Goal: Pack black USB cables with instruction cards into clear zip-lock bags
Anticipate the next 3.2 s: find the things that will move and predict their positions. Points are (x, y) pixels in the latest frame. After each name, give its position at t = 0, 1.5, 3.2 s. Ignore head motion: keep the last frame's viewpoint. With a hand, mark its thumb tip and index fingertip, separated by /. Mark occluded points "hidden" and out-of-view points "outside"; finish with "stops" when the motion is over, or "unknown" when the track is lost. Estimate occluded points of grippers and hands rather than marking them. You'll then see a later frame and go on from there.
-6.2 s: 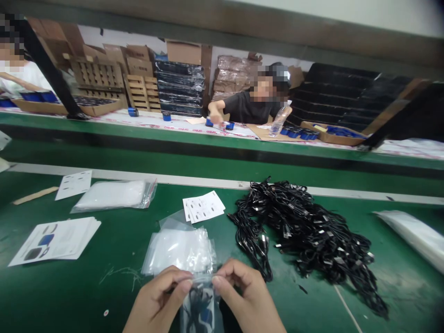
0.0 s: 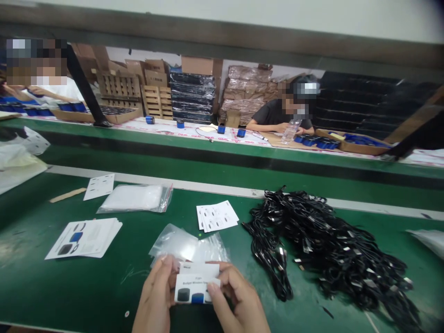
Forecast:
clear zip-lock bag: (175, 250) (206, 289) hidden
folded white instruction card: (197, 284) (214, 299) hidden
left hand: (175, 253)/(176, 268) (192, 280)/(192, 305) unknown
right hand: (211, 284)/(214, 298) (227, 303)/(215, 302) (268, 258)/(263, 237)

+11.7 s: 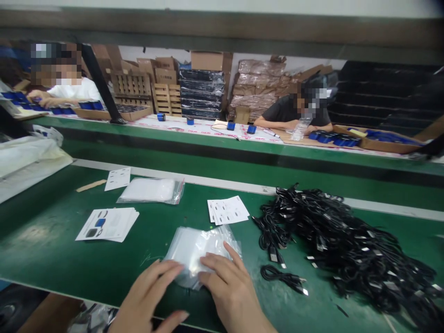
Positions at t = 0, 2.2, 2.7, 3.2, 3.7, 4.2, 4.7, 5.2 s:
clear zip-lock bag: (196, 257) (207, 284) (210, 283) (214, 275) (213, 274) (205, 274) (205, 272) (188, 248)
folded white instruction card: (232, 210) (232, 210) (232, 210) (232, 210) (232, 210) (232, 210) (225, 210) (214, 272)
right hand: (208, 271)/(197, 277) (214, 298)/(206, 306) (216, 302)/(207, 272) (222, 289)/(209, 275) (228, 267)/(222, 278) (212, 215)/(223, 193) (223, 206)/(226, 211) (227, 289)/(223, 290)

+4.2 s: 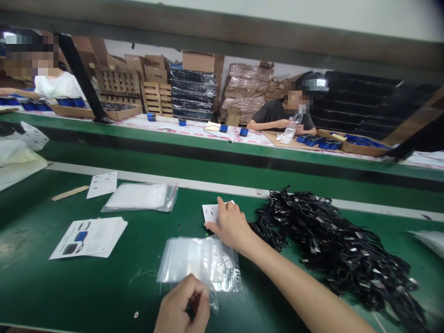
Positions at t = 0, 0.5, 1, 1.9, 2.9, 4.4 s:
clear zip-lock bag: (203, 289) (203, 286) (184, 261) (175, 258) (185, 252) (215, 287)
folded white instruction card: (221, 212) (221, 216) (212, 285) (198, 296) (220, 306) (220, 301)
left hand: (205, 287)/(199, 310) (206, 285)/(201, 306) (191, 261)/(190, 260) (172, 266)/(173, 278) (187, 269)/(185, 285) (220, 305)/(220, 310)
right hand: (208, 222)/(219, 198) (220, 213)/(223, 217) (228, 304)/(224, 306) (198, 323)/(204, 281) (226, 308)/(221, 321) (234, 302)/(226, 311)

